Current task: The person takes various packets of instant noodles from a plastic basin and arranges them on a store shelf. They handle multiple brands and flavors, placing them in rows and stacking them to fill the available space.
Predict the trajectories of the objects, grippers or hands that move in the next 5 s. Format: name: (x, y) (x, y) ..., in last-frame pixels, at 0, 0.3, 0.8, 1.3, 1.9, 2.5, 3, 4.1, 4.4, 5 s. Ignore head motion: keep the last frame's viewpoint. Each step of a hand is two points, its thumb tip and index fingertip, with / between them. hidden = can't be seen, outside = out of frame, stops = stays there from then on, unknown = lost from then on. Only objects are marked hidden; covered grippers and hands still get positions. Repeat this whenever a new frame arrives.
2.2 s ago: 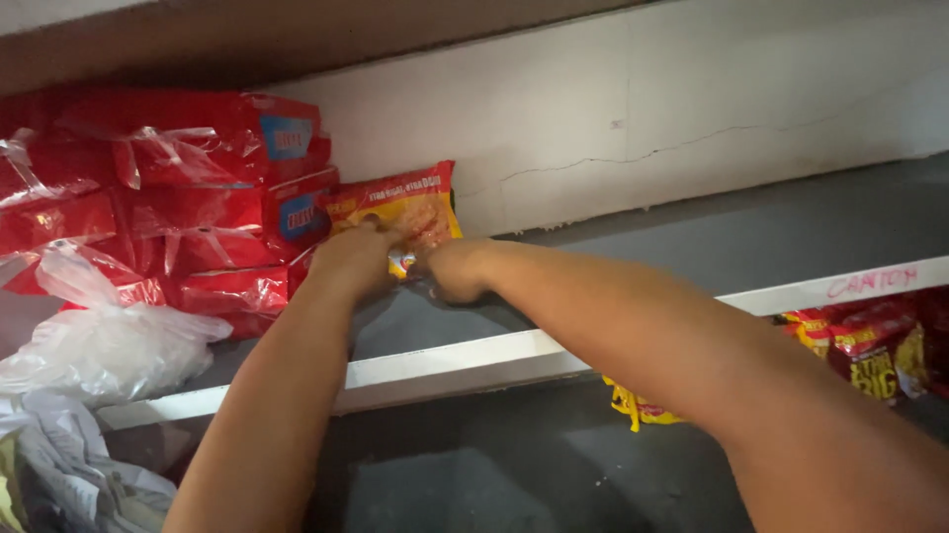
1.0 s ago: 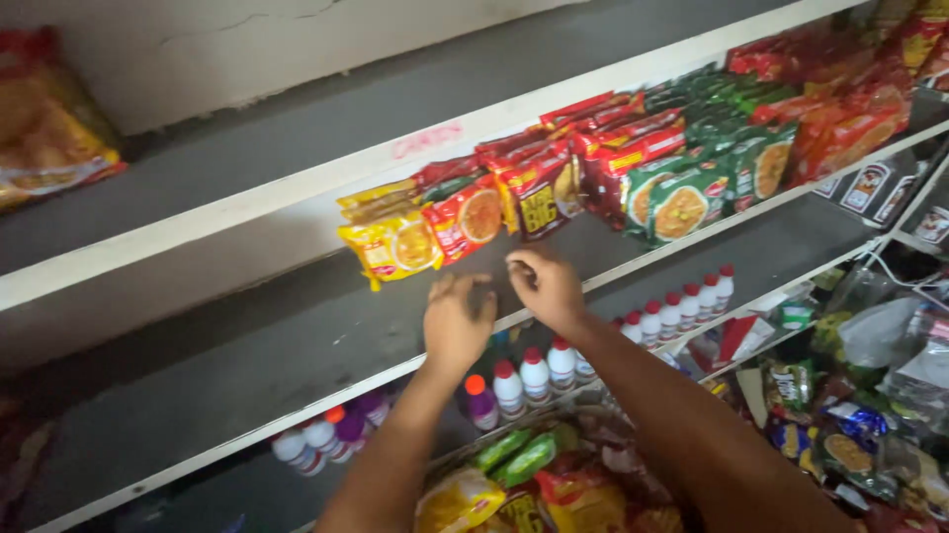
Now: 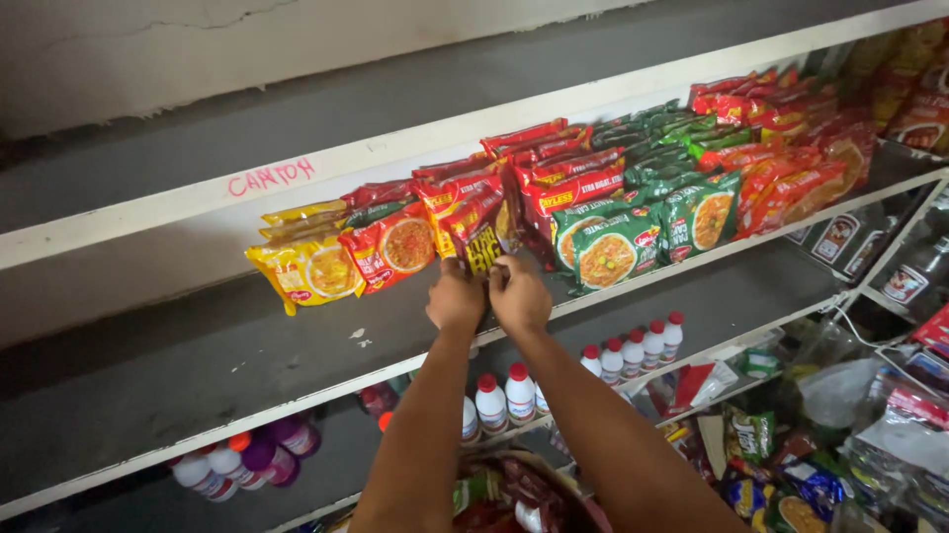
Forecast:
dark red Xtra Big noodle packets: (482, 230) (467, 251) (396, 286) (136, 246) outside outside outside outside stops
left hand: (484, 273)/(455, 265) (455, 289)/(438, 276) (326, 319)/(323, 312) outside outside outside outside (215, 411)/(203, 380) (397, 339)/(378, 305) (448, 273)/(415, 239)
right hand: (493, 269)/(500, 258) (490, 264)/(518, 230) (419, 294)/(425, 261) (20, 296)/(51, 211) outside outside outside (231, 379)/(230, 363) (443, 301)/(450, 270) (476, 266)/(496, 215)

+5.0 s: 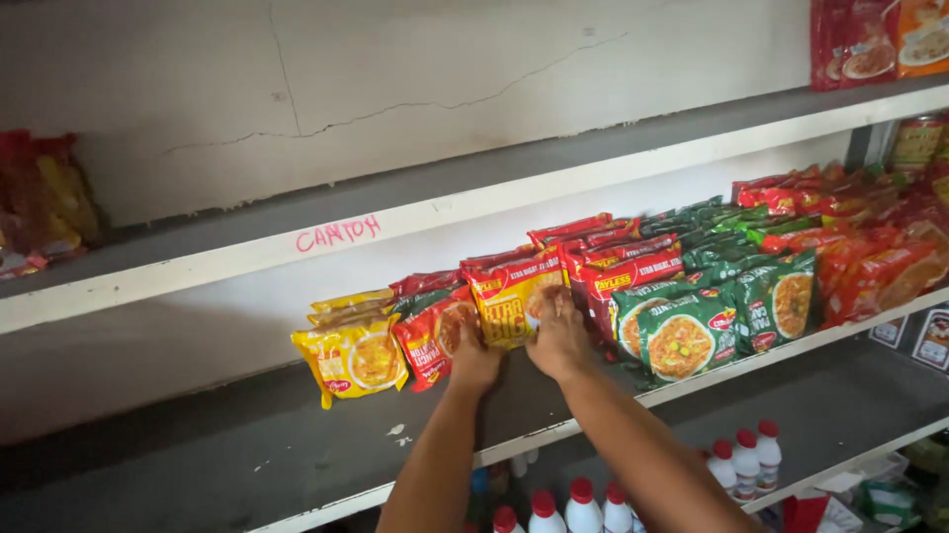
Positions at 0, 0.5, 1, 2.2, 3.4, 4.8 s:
yellow Xtra Big noodle packets: (517, 299) (517, 300) (512, 317) outside outside outside
left hand: (502, 345)/(472, 312) (494, 337)/(471, 314) (501, 348)/(481, 331) outside outside (264, 421)/(235, 374)
right hand: (529, 338)/(548, 288) (526, 324)/(561, 276) (526, 333)/(543, 319) outside outside (303, 370)/(296, 346)

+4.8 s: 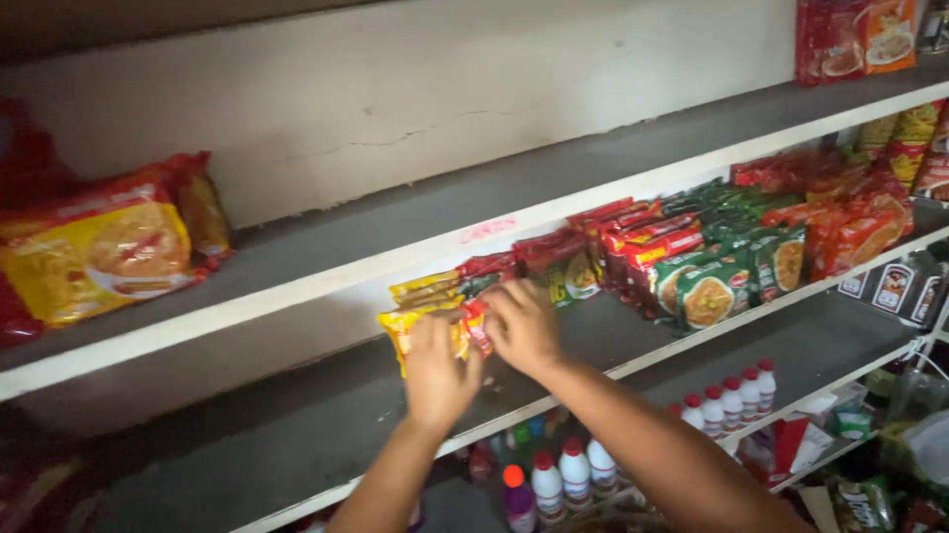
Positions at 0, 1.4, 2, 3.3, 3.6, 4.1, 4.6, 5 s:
green Xtra Big noodle packets: (564, 269) (569, 267) (583, 266) (492, 375) (372, 363) outside outside outside
left hand: (474, 344)/(459, 315) (569, 290)/(546, 271) (605, 286)/(555, 283) (469, 391)/(432, 364) (320, 394)/(243, 344) outside outside outside
right hand: (489, 313)/(485, 298) (609, 310)/(599, 264) (616, 279)/(618, 251) (538, 375)/(542, 308) (442, 367)/(418, 298) outside outside outside

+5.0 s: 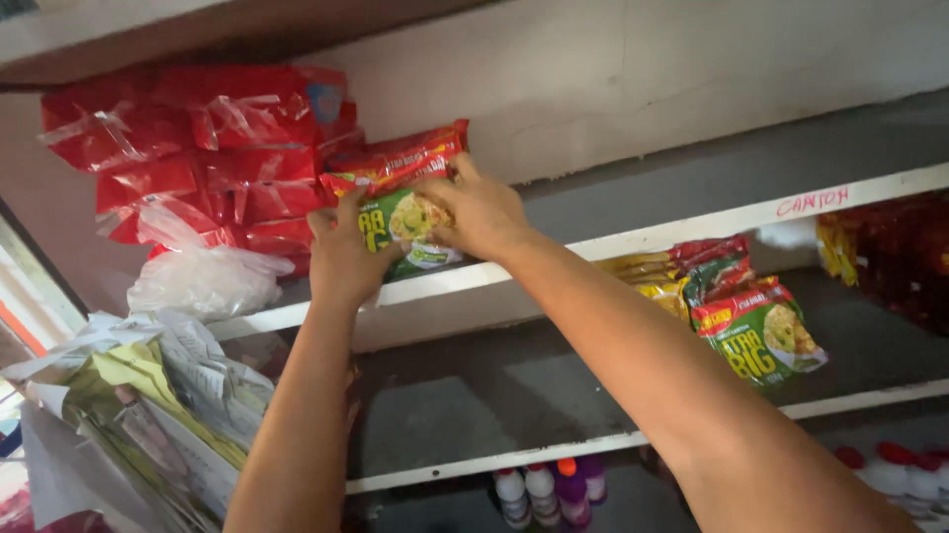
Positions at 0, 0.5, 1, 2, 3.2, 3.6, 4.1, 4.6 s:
green Xtra Big noodle packets: (397, 219) (431, 205) (431, 205) (431, 205) hidden hidden hidden hidden
green Xtra Big noodle packet: (759, 335) (759, 335) (760, 326) (722, 354) (380, 211) (376, 214) (384, 214) (394, 207)
left hand: (407, 249)/(359, 186) (467, 282)/(437, 260) (759, 371)/(718, 343) (731, 345)/(712, 338) (322, 207)/(318, 209) (324, 218)/(274, 185) (386, 222)/(362, 171) (407, 229)/(371, 181)
right hand: (432, 240)/(415, 192) (573, 323)/(565, 285) (833, 343)/(864, 291) (842, 344)/(838, 326) (416, 238)/(439, 170) (409, 246)/(435, 160) (395, 260)/(378, 197) (414, 274)/(399, 203)

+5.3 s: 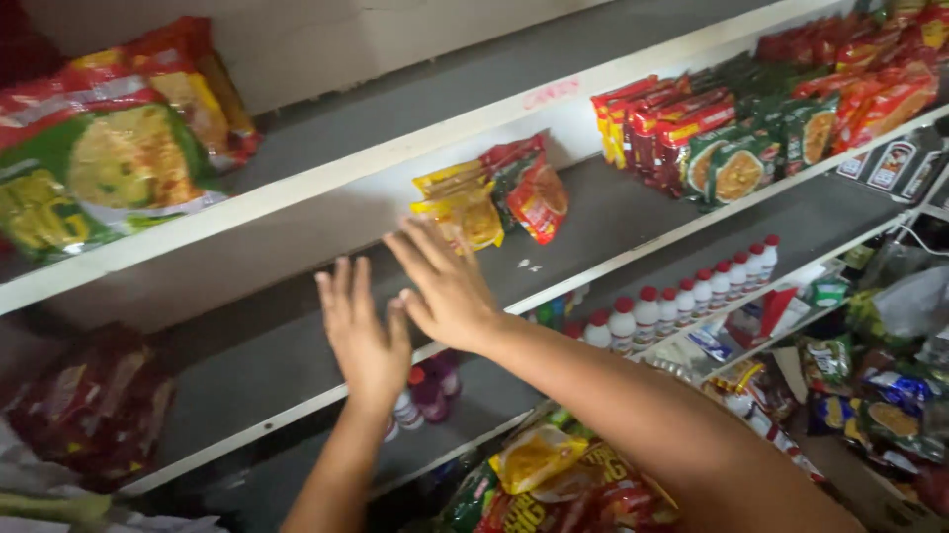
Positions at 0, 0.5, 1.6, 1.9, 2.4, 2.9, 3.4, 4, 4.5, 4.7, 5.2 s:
dark green Lucky Me noodle packets: (734, 167) (734, 167) (710, 183) (669, 201) (568, 350) (523, 515) outside outside outside hidden hidden
dark red Xtra Big noodle packets: (697, 130) (697, 130) (697, 130) (697, 130) (697, 130) (697, 130) (697, 130) (697, 130) (697, 130) (697, 130) (689, 149)
left hand: (394, 302)/(355, 259) (654, 266)/(646, 235) (734, 188)/(701, 170) (697, 191)/(670, 180) (581, 337)/(555, 323) (508, 518)/(461, 500) outside (525, 501)/(500, 475) (606, 360)/(598, 338) (659, 283)/(658, 261) (696, 190)/(653, 166)
right hand: (403, 297)/(389, 236) (690, 201)/(719, 163) (753, 192)/(778, 156) (726, 197)/(747, 161) (623, 328)/(612, 279) (556, 497)/(538, 444) outside/(546, 503) (577, 475)/(574, 421) (641, 296)/(651, 263) (678, 226)/(693, 198) (700, 174)/(729, 139)

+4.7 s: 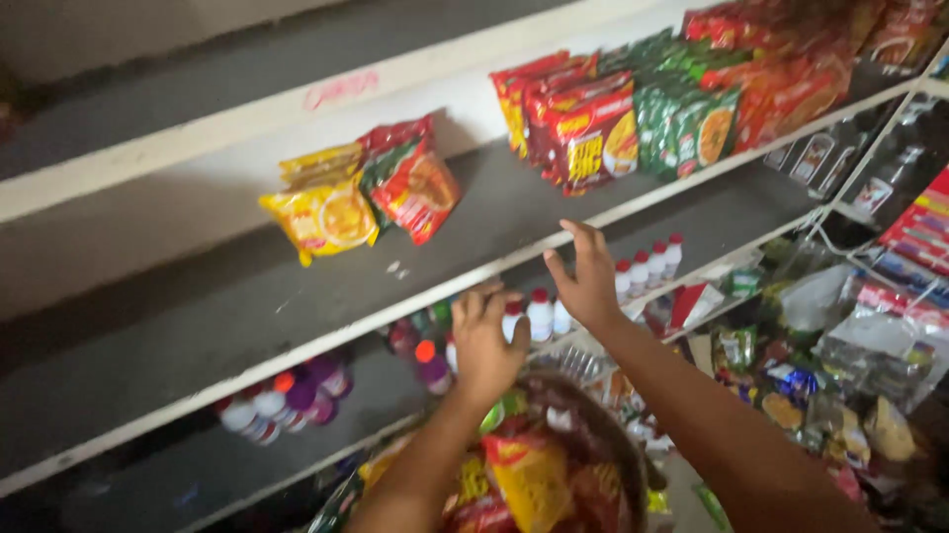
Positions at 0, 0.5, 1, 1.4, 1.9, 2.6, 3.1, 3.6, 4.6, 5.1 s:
dark red Xtra Big noodle packets: (595, 141) (588, 149) (575, 171) (497, 197) outside outside outside (3, 51) (43, 54) (43, 54)
left hand: (519, 319)/(517, 295) (583, 203)/(541, 173) (552, 205)/(527, 193) (451, 249)/(432, 226) outside outside (28, 97)/(7, 75) outside (24, 40)/(19, 22) (498, 225)/(500, 217)
right hand: (547, 251)/(564, 220) (593, 184)/(622, 146) (597, 189)/(618, 154) (522, 228)/(546, 177) (37, 12)/outside outside (47, 101)/(47, 86) (115, 119)/(86, 81) (74, 91)/outside (517, 216)/(508, 196)

